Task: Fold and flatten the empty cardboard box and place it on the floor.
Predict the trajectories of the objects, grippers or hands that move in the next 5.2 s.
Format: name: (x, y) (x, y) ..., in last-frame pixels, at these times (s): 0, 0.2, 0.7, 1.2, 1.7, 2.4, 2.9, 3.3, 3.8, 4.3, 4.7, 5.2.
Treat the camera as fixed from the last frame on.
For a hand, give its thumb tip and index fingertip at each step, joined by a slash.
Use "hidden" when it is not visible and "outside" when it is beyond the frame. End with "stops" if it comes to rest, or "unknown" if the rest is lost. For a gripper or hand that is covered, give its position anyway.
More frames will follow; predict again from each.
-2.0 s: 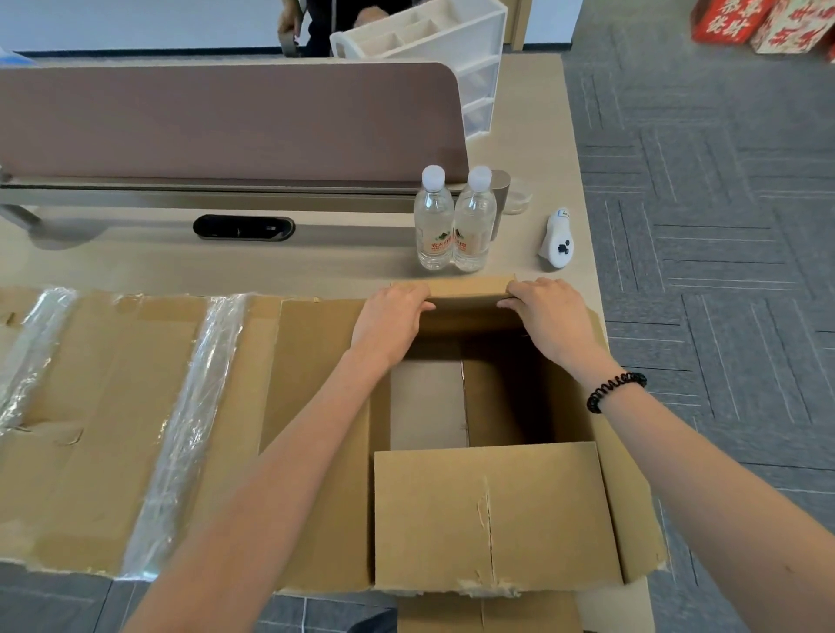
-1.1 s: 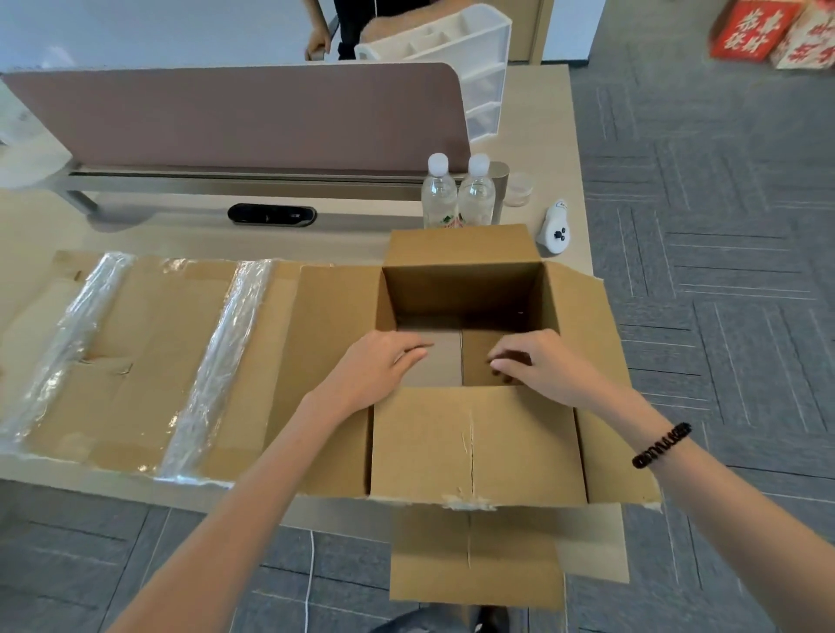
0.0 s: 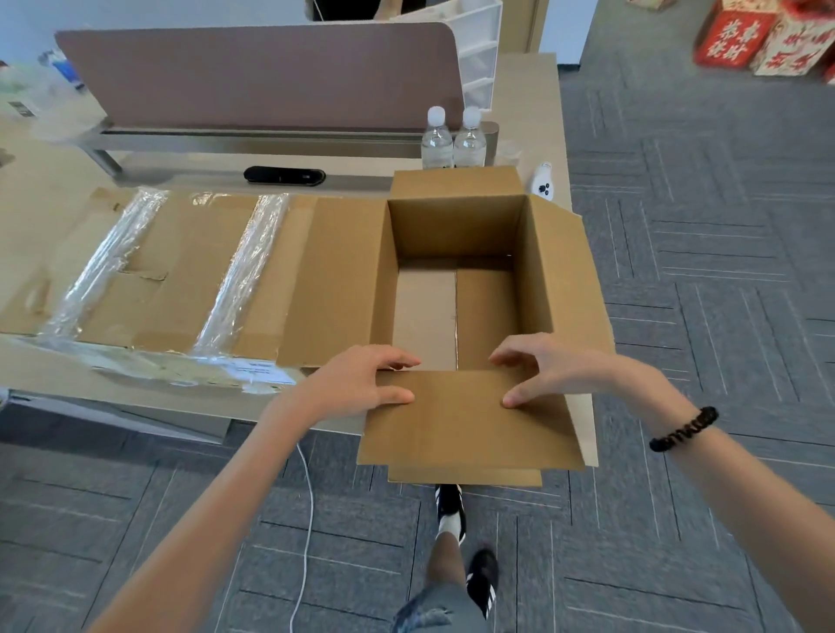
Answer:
empty brown cardboard box: (459, 320) (461, 322) (461, 315) (462, 316) (463, 317) (471, 309) (514, 298) (553, 302) (583, 319) (565, 345) (524, 503) outside
left hand: (414, 393)/(422, 358) (432, 390)/(428, 367) (428, 374)/(416, 383) (433, 383)/(423, 374) (389, 327)/(385, 299) (375, 328)/(350, 271) (403, 357)/(393, 289) (434, 346)/(437, 331) (434, 206)/(456, 223) (429, 173)/(455, 188) (367, 274)/(393, 256) (310, 405)/(312, 383)
right hand: (499, 401)/(488, 362) (497, 407)/(491, 370) (499, 391)/(515, 391) (488, 387)/(503, 378) (538, 294)/(569, 297) (557, 282)/(564, 298) (619, 256)/(614, 280) (643, 258)/(639, 284) (659, 288)/(655, 313) (671, 343)/(664, 361) (633, 518)/(621, 474) outside

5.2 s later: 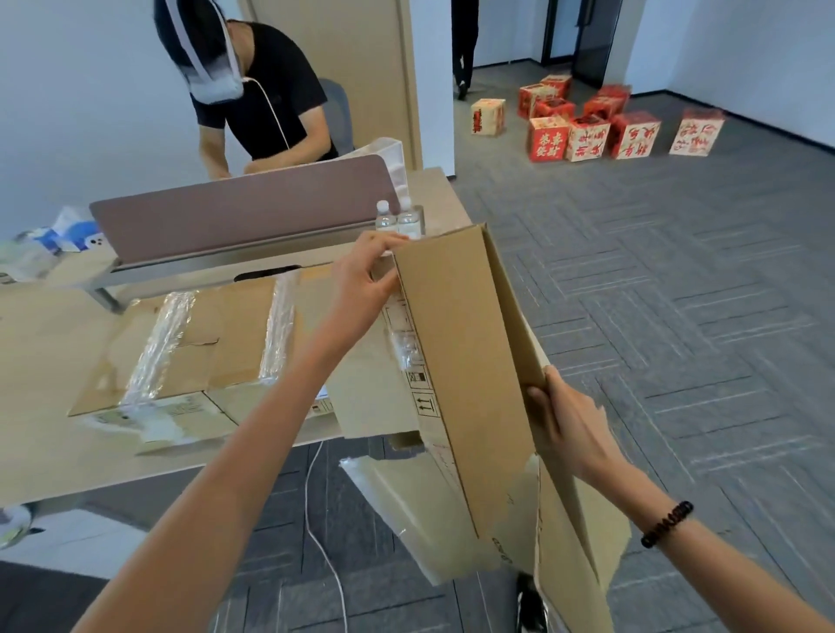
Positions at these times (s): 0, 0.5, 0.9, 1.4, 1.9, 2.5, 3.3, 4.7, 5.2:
empty brown cardboard box: (476, 411) (461, 445) (422, 484) (404, 477) (445, 365) (455, 325) (452, 346) (458, 368) (457, 367)
left hand: (413, 266)/(417, 246) (392, 345)/(389, 339) (409, 376)/(397, 370) (396, 344)/(379, 349) (427, 256)/(410, 263) (430, 248)/(421, 253) (420, 298)/(411, 287) (418, 354)/(403, 340) (406, 353)/(394, 340)
right hand: (530, 389)/(536, 397) (504, 431)/(514, 424) (460, 344)/(457, 331) (450, 343)/(465, 341) (468, 243)/(472, 247) (461, 241)/(466, 244) (445, 297)/(448, 284) (466, 342)/(470, 322) (479, 333)/(481, 318)

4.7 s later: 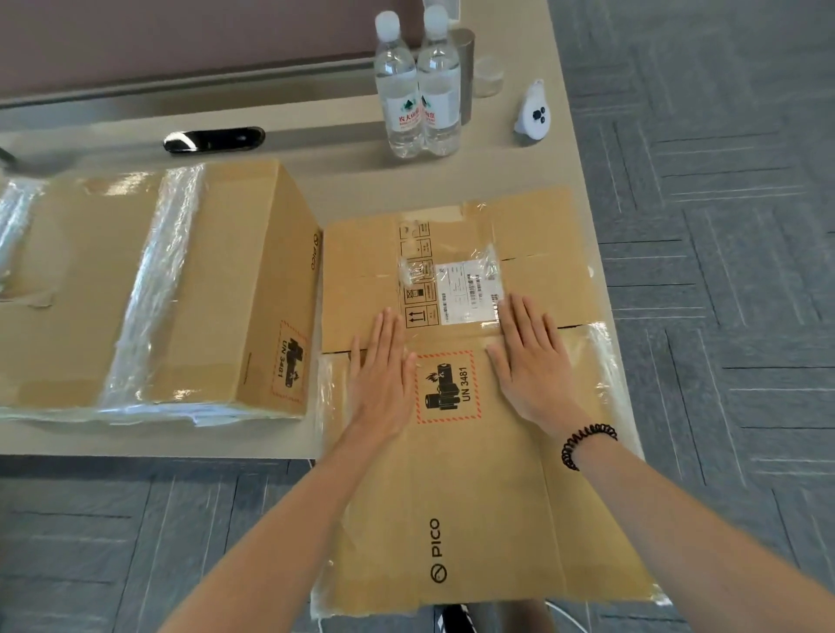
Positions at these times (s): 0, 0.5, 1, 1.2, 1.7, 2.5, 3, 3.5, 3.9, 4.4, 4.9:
empty brown cardboard box: (470, 385) (468, 386) (473, 386) (473, 387) (488, 387) (638, 469) outside hidden hidden hidden hidden
left hand: (408, 351)/(390, 317) (388, 348)/(374, 316) (356, 379)/(332, 355) (357, 379)/(332, 353) (357, 389)/(313, 347) (414, 416)/(401, 411) (591, 346)/(613, 355) outside unknown
right hand: (494, 343)/(510, 301) (521, 332)/(531, 300) (587, 311)/(591, 326) (570, 311)/(594, 314) (615, 316)/(625, 347) outside unknown

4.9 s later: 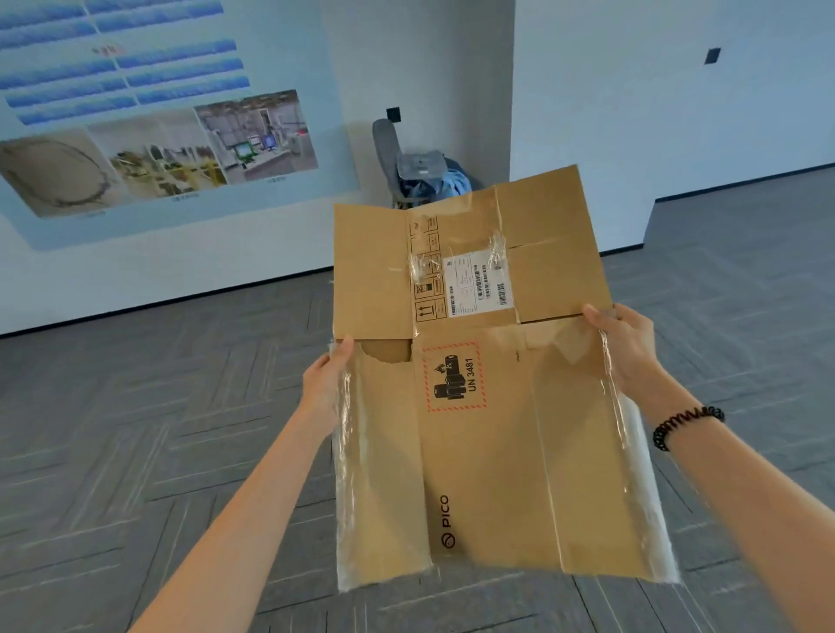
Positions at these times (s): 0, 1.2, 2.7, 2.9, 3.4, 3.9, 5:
empty brown cardboard box: (480, 372) (463, 245) (465, 345) (460, 345) (457, 346) (455, 346) (454, 334)
left hand: (357, 335)/(355, 344) (416, 230)/(411, 240) (429, 359)/(425, 356) (427, 362)/(424, 367) (421, 372)/(413, 365) (418, 369)/(413, 362) (435, 356)/(438, 353)
right hand: (582, 305)/(590, 320) (506, 229)/(511, 232) (490, 349)/(492, 357) (482, 356)/(480, 359) (468, 364)/(467, 369) (468, 359)/(472, 369) (462, 351)/(461, 351)

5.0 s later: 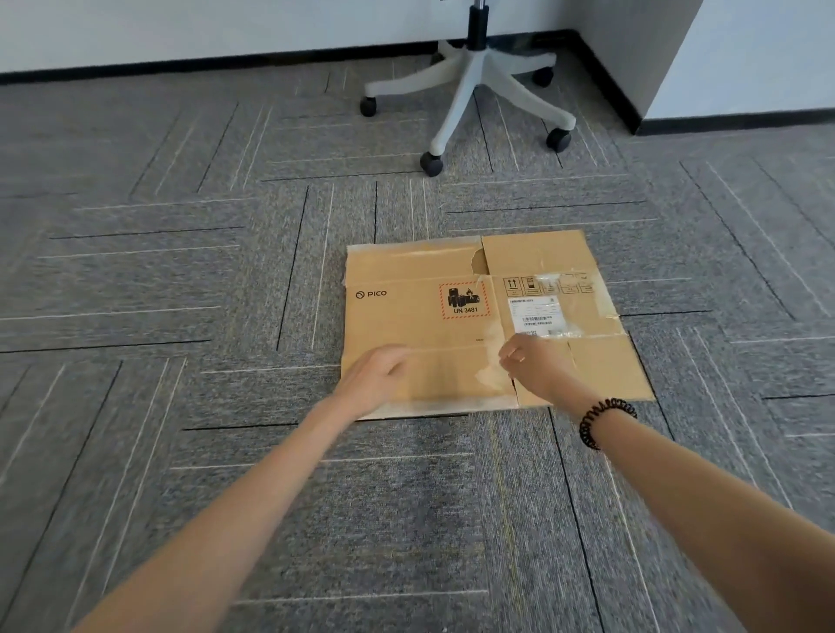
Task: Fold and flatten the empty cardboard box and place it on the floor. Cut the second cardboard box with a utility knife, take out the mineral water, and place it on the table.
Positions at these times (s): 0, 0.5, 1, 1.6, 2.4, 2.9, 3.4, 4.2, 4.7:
left hand: (408, 367)/(422, 349) outside unknown
right hand: (507, 359)/(502, 357) (364, 68)/(399, 88) unknown

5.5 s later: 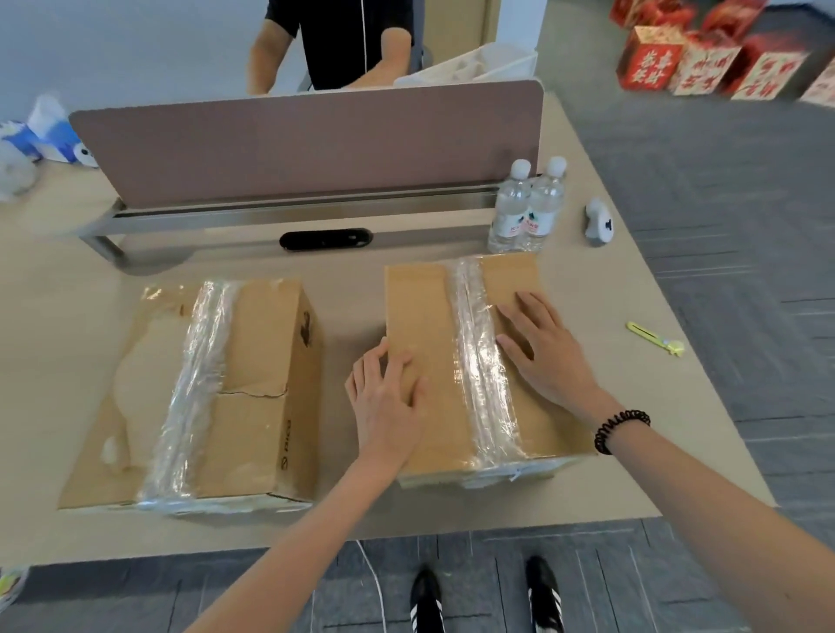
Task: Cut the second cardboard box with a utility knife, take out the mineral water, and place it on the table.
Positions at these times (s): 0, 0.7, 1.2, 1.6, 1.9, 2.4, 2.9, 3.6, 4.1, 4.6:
taped brown cardboard box: (483, 368) (545, 357) stops
yellow utility knife: (655, 339) (655, 339) (656, 337) (629, 345) (617, 345) (621, 333) (630, 275) (572, 303) (561, 298) (546, 292)
left hand: (421, 379)/(412, 356) (490, 366)/(485, 334) (494, 360)/(486, 323) (492, 357)/(486, 323) (491, 358)/(486, 324) (490, 357)/(486, 323) (494, 357)/(489, 322) (489, 357)/(486, 322) stops
right hand: (503, 334)/(504, 301) (600, 303)/(597, 279) (629, 358)/(644, 332) (643, 362)/(639, 347) (622, 357)/(631, 350) (617, 339)/(616, 335) (630, 273)/(617, 262) (576, 304)/(584, 313) (568, 302)/(556, 304) (550, 294)/(542, 283)

